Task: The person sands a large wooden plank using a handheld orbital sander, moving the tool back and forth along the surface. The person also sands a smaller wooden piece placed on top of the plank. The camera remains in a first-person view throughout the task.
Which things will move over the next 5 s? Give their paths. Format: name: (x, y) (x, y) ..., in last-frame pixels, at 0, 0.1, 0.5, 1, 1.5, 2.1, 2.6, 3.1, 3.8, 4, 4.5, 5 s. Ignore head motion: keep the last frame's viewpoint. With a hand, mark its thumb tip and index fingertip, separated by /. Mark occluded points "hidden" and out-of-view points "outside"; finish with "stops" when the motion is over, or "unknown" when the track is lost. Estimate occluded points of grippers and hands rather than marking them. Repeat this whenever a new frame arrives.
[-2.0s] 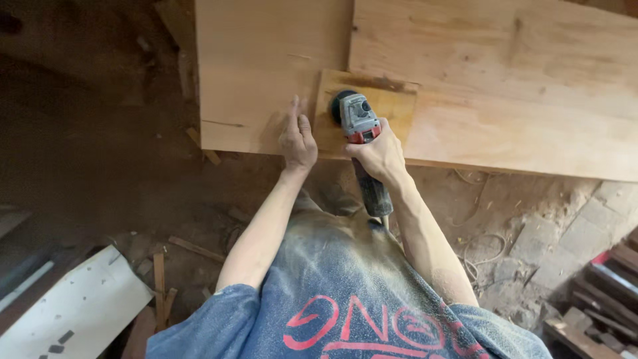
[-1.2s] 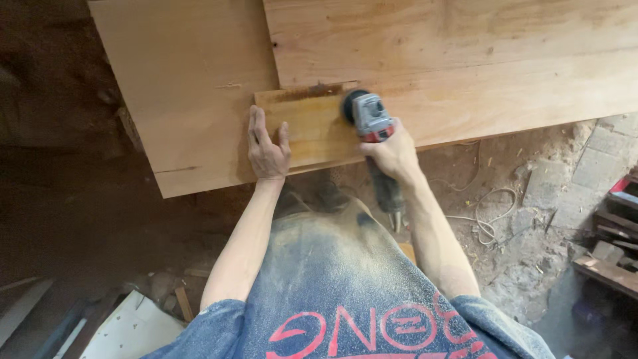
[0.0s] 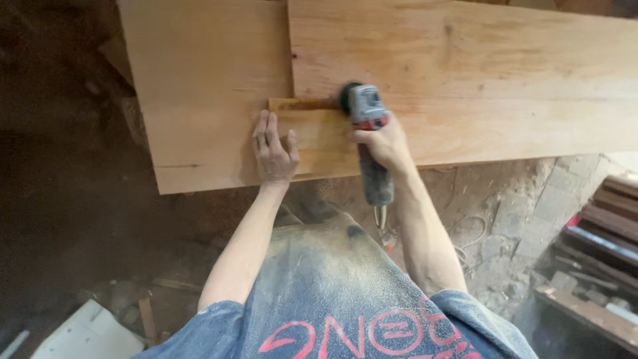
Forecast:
gray and red corded sander: (371, 138) (401, 139) (373, 132) (331, 122) (389, 133) (374, 151) (449, 160) (380, 196) (307, 186) (313, 189) (392, 184) (351, 172)
left hand: (290, 131)/(271, 114) (292, 131)/(272, 114) (292, 131)/(274, 112) (297, 129)/(281, 110) (309, 135)/(292, 107) (309, 137)/(296, 108) (310, 134)/(294, 105) (277, 147)/(270, 126) (240, 157)/(235, 143) (254, 144)/(249, 128) (315, 143)/(307, 113) (304, 135)/(293, 112)
right hand: (352, 137)/(360, 127) (385, 132)/(391, 121) (357, 127)/(367, 115) (311, 123)/(333, 104) (375, 134)/(390, 121) (364, 154)/(381, 135) (434, 154)/(440, 142) (364, 194)/(389, 174) (291, 195)/(312, 161) (299, 200)/(320, 165) (378, 188)/(400, 166) (340, 183)/(358, 153)

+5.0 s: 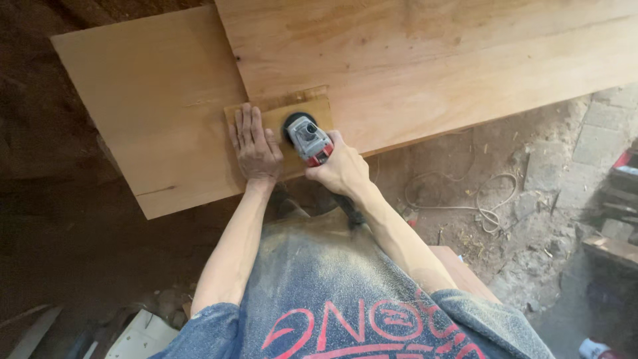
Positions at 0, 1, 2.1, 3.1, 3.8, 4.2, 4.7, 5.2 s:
gray and red corded sander: (321, 160) (326, 131) (401, 129) (418, 126) (239, 128) (247, 131) (383, 120) (395, 115)
left hand: (269, 130)/(254, 108) (281, 129)/(262, 104) (288, 137)/(271, 108) (285, 143)/(263, 105) (192, 134)/(172, 117) (217, 131)/(188, 117) (252, 132)/(226, 109) (254, 131)/(226, 106)
right hand: (309, 172)/(327, 139) (308, 138)/(331, 115) (390, 135)/(396, 120) (403, 119)/(411, 107) (212, 132)/(230, 117) (225, 136)/(250, 105) (366, 119)/(382, 99) (377, 109)/(385, 96)

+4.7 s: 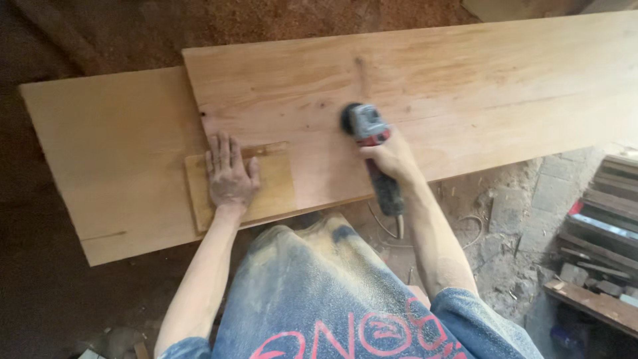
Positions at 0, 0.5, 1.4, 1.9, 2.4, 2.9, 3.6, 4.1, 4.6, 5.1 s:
gray and red corded sander: (377, 154) (388, 150) (390, 108) (271, 111) (242, 125) (290, 157) (444, 111) (286, 100) (341, 84) (419, 81)
left hand: (254, 159)/(231, 137) (256, 158)/(232, 134) (256, 159)/(227, 135) (258, 154)/(229, 133) (239, 151)/(206, 133) (250, 152)/(219, 130) (275, 147)/(240, 119) (275, 153)/(242, 129) (278, 154)/(245, 128) (281, 155)/(250, 129)
right hand: (363, 152)/(375, 135) (372, 143)/(379, 133) (373, 96)/(384, 85) (250, 114)/(275, 86) (219, 132)/(241, 100) (276, 165)/(294, 133) (426, 104)/(434, 92) (268, 100)/(290, 76) (321, 82)/(333, 65) (402, 69)/(412, 58)

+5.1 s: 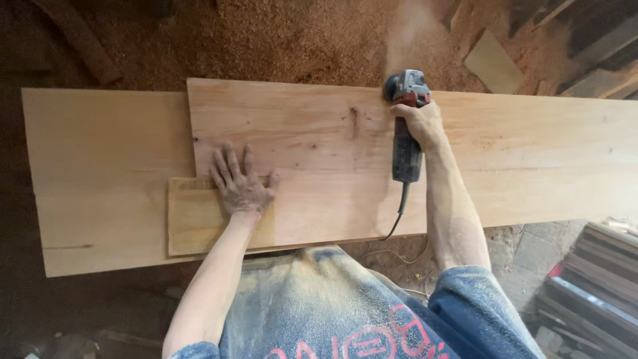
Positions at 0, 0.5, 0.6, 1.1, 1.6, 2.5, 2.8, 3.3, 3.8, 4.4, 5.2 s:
gray and red corded sander: (408, 121) (307, 115) (289, 111) (244, 106) (253, 112) (373, 132) (290, 127) (240, 130) (306, 145) (370, 157) (242, 133)
left hand: (274, 173)/(248, 144) (277, 171)/(248, 146) (278, 170)/(250, 144) (277, 171)/(245, 146) (272, 169)/(249, 149) (268, 167)/(237, 145) (266, 163)/(236, 144) (248, 162)/(221, 143) (249, 166)/(223, 147) (258, 168)/(235, 147) (179, 178)/(163, 162)
right hand: (394, 109)/(403, 101) (287, 114)/(297, 102) (267, 111)/(285, 94) (218, 110)/(237, 95) (235, 117)/(258, 90) (358, 126)/(370, 112) (269, 129)/(284, 109) (218, 136)/(243, 110) (289, 149)/(301, 134) (354, 151)/(366, 139) (221, 143)/(232, 123)

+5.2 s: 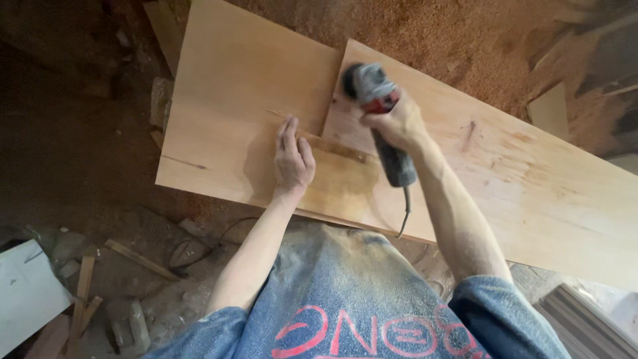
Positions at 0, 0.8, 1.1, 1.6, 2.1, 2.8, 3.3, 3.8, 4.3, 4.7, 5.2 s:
gray and red corded sander: (384, 120) (450, 195) (509, 212) (487, 190) (474, 180) (429, 156) (471, 156) (564, 180) (545, 167) (525, 158) (550, 199)
left hand: (301, 139)/(293, 120) (379, 166)/(375, 132) (394, 162)/(386, 124) (397, 159)/(390, 125) (401, 153)/(397, 126) (394, 147)/(390, 124) (405, 173)/(412, 137) (412, 168)/(411, 135) (413, 168)/(415, 135) stops
right hand: (363, 122)/(374, 106) (438, 190)/(454, 178) (498, 205)/(509, 195) (477, 183)/(496, 171) (464, 174)/(473, 163) (414, 153)/(432, 138) (461, 148)/(473, 138) (553, 169)/(561, 163) (536, 157)/(545, 147) (516, 153)/(528, 143) (541, 188)/(552, 182)

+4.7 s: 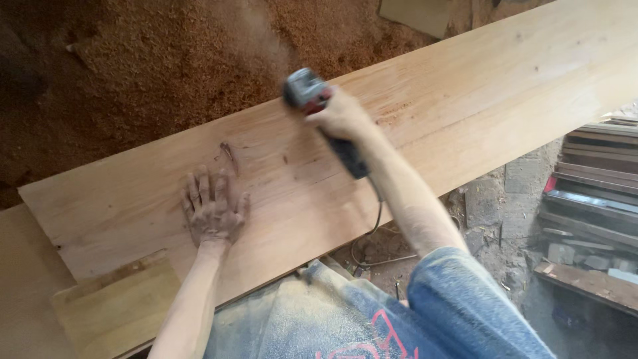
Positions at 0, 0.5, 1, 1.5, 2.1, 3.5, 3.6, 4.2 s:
gray and red corded sander: (326, 118) (379, 134) (300, 162) (348, 166) (312, 197) (372, 208) (395, 191) (300, 185)
left hand: (246, 198)/(221, 168) (250, 198)/(226, 170) (251, 195)/(224, 167) (241, 192)/(219, 170) (251, 193)/(226, 170) (250, 188)/(224, 161) (254, 190)/(226, 162) (236, 187)/(211, 169)
right hand: (309, 124)/(321, 100) (362, 131)/(371, 116) (286, 167)/(300, 143) (332, 168)/(338, 157) (295, 204)/(311, 172) (356, 211)/(376, 186) (380, 188)/(397, 168) (284, 192)/(300, 162)

